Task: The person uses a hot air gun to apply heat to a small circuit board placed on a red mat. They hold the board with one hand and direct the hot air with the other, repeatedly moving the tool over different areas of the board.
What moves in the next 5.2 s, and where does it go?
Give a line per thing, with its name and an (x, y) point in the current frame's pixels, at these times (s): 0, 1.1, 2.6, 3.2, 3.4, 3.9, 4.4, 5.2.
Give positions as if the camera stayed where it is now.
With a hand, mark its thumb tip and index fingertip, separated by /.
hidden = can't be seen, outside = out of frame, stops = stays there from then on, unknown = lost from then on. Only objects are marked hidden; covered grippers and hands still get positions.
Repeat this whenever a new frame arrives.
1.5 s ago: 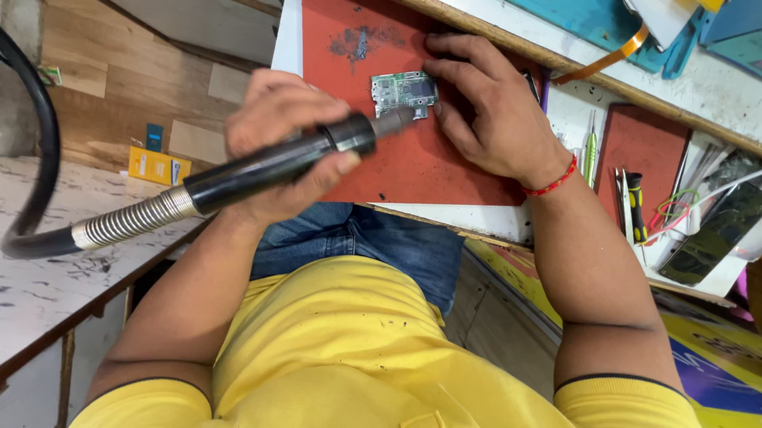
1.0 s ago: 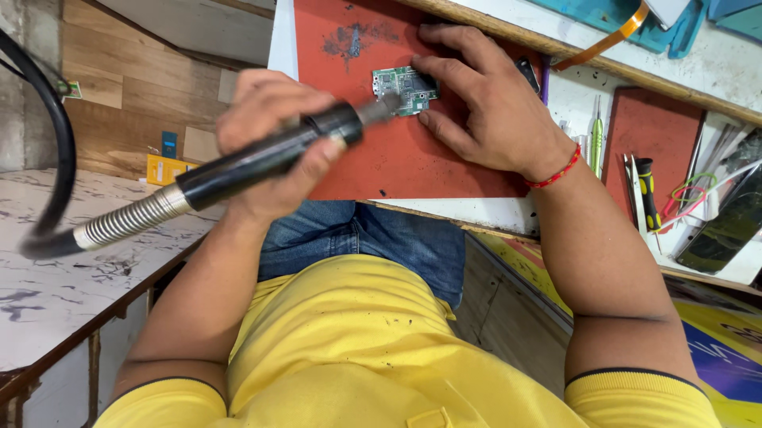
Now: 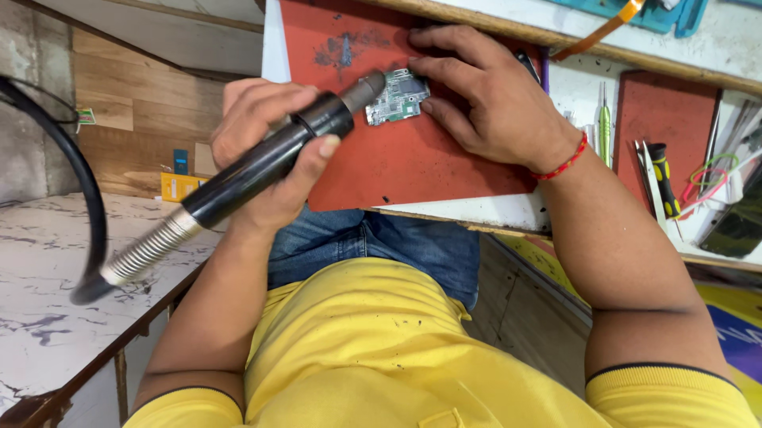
black hot air gun: (250, 172) (234, 179) (245, 174) (246, 175) (242, 173) (229, 167) (235, 170) (265, 179)
small green circuit board: (398, 97) (406, 93) (415, 92) (413, 91) (415, 92) (412, 82) (406, 73) (391, 97)
left hand: (337, 137)/(309, 98) (319, 138)/(303, 107) (331, 134)/(312, 104) (337, 142)/(316, 107) (331, 137)/(311, 101) (311, 122)/(294, 92) (319, 129)/(300, 96) (356, 170)/(336, 125)
right hand: (429, 110)/(413, 65) (429, 127)/(419, 55) (436, 117)/(420, 61) (434, 117)/(419, 60) (435, 119)/(420, 63) (436, 109)/(422, 48) (431, 105)/(422, 47) (426, 106)/(412, 55)

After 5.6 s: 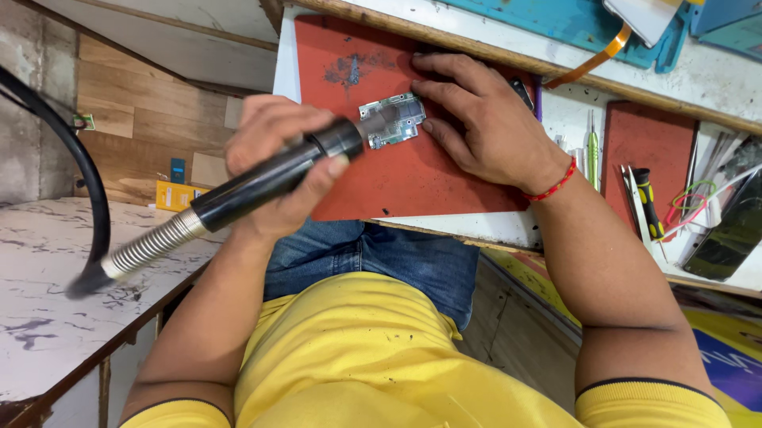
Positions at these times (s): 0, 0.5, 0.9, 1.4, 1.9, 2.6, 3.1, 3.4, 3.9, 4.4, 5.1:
black hot air gun: (258, 184) (271, 192) (264, 174) (271, 194) (278, 201) (265, 194) (268, 195) (248, 182) (260, 185) (274, 199) (265, 196)
small green circuit board: (393, 119) (394, 113) (400, 115) (399, 112) (400, 114) (401, 112) (402, 117) (419, 109) (416, 104) (411, 100) (406, 104)
left hand: (347, 163)/(329, 124) (360, 180)/(343, 135) (347, 149)/(322, 113) (359, 176)/(342, 135) (365, 189)/(350, 154) (352, 165)/(332, 127) (353, 166)/(331, 126) (338, 154)/(319, 122) (345, 168)/(334, 134) (361, 186)/(343, 148) (353, 183)/(338, 145)
right hand: (427, 128)/(415, 86) (430, 128)/(419, 85) (430, 125)/(420, 83) (434, 127)/(423, 86) (435, 121)/(425, 79) (435, 122)/(425, 81) (428, 153)/(422, 80) (427, 136)/(428, 81) (439, 133)/(424, 75) (436, 127)/(427, 69) (436, 122)/(424, 78)

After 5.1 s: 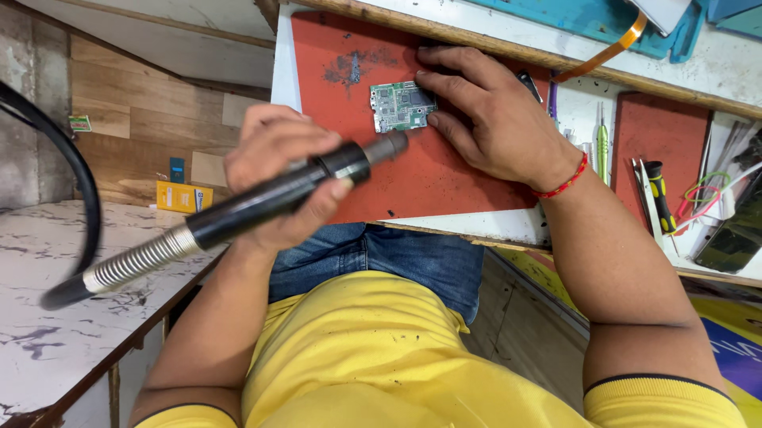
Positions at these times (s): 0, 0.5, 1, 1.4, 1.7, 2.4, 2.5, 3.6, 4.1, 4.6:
black hot air gun: (260, 203) (260, 207) (271, 203) (262, 192) (265, 203) (268, 214) (248, 204) (251, 227) (259, 225) (259, 223)
small green circuit board: (402, 105) (401, 105) (398, 112) (400, 113) (394, 114) (397, 119) (397, 125) (393, 137) stops
left hand: (349, 188)/(333, 149) (346, 185)/(328, 146) (356, 181)/(338, 146) (348, 172)/(333, 129) (352, 189)/(336, 146) (351, 178)/(331, 138) (342, 175)/(323, 134) (331, 199)/(317, 165) (336, 199)/(321, 165) (337, 195)/(321, 156)
right hand: (434, 122)/(421, 78) (434, 118)/(425, 73) (435, 123)/(422, 81) (431, 131)/(420, 87) (433, 129)/(420, 84) (430, 130)/(420, 86) (432, 133)/(421, 90) (432, 153)/(415, 111) (431, 151)/(416, 111) (433, 143)/(419, 104)

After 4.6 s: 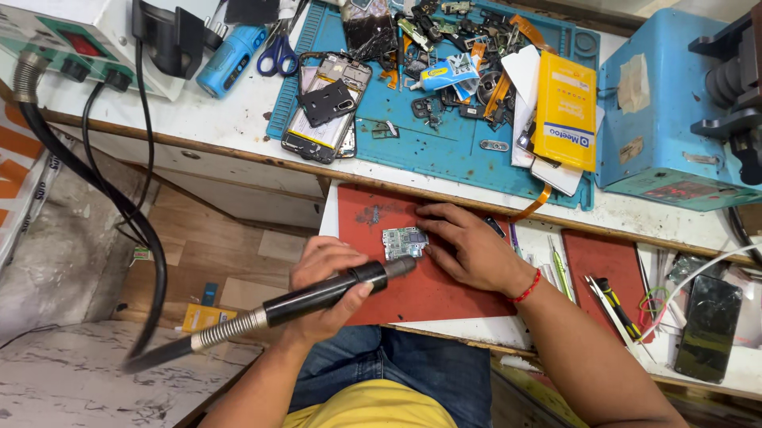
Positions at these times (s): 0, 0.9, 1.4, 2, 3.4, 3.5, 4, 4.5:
black hot air gun: (313, 298) (312, 286) (309, 284) (300, 287) (327, 285) (325, 289) (318, 274) (322, 277)
left hand: (366, 280)/(356, 255) (366, 271)/(356, 248) (365, 267)/(357, 246) (354, 267)/(345, 249) (363, 277)/(370, 252) (370, 279)/(368, 252) (364, 266)/(361, 251) (371, 263)/(361, 243)
right hand: (431, 250)/(420, 224) (427, 243)/(417, 218) (428, 246)/(416, 218) (426, 249)/(415, 223) (403, 275)/(402, 239) (404, 273)/(404, 237) (430, 250)/(427, 225) (429, 239)/(426, 218)

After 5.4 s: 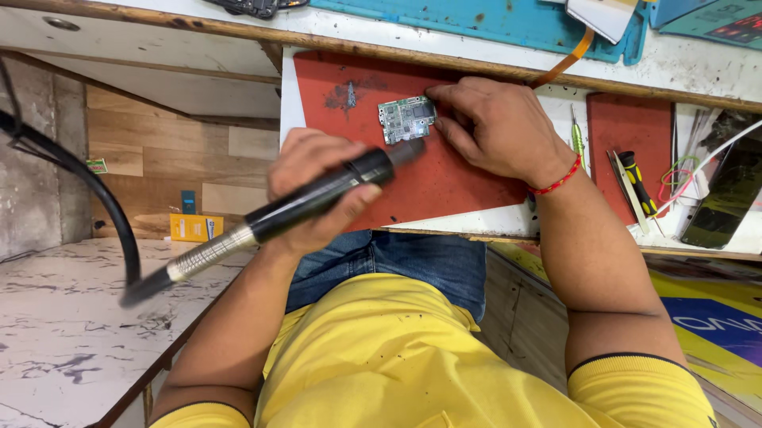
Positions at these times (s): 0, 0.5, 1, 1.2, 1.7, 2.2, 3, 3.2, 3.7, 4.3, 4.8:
black hot air gun: (306, 200) (308, 198) (311, 199) (312, 198) (315, 205) (308, 198) (289, 193) (303, 203) (303, 194) (292, 189) (296, 190)
left hand: (379, 191)/(361, 151) (377, 176)/(356, 146) (382, 182)/(360, 149) (380, 178)/(358, 145) (387, 197)/(367, 157) (378, 187)/(355, 146) (357, 159)/(330, 126) (375, 187)/(353, 148) (371, 175)/(346, 139) (361, 161)/(333, 126) (363, 164)/(338, 128)

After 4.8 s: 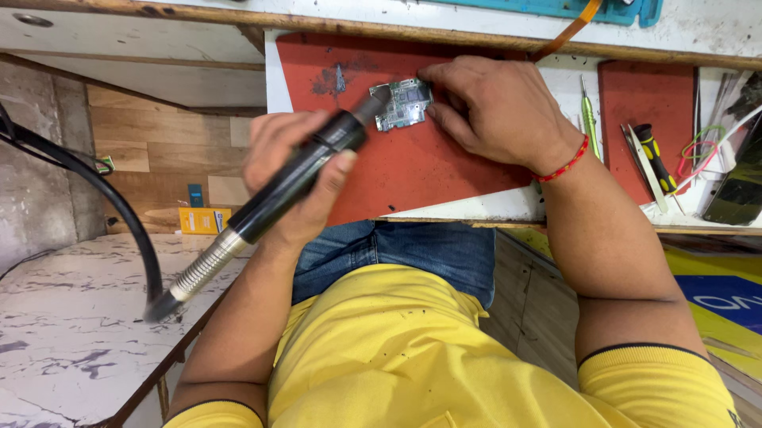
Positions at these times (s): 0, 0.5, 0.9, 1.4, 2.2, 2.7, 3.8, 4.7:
black hot air gun: (285, 188) (278, 196) (275, 186) (274, 186) (277, 190) (265, 192) (266, 189) (278, 198)
left hand: (353, 157)/(325, 120) (345, 164)/(322, 131) (339, 151)/(313, 122) (340, 150)/(316, 118) (350, 161)/(330, 130) (335, 163)/(321, 135) (332, 147)/(302, 119) (342, 158)/(318, 127)
right hand: (433, 110)/(427, 78) (435, 109)/(431, 76) (434, 120)/(424, 76) (434, 125)/(419, 81) (434, 109)/(415, 65) (429, 115)/(410, 82) (421, 112)/(411, 78) (434, 123)/(425, 74)

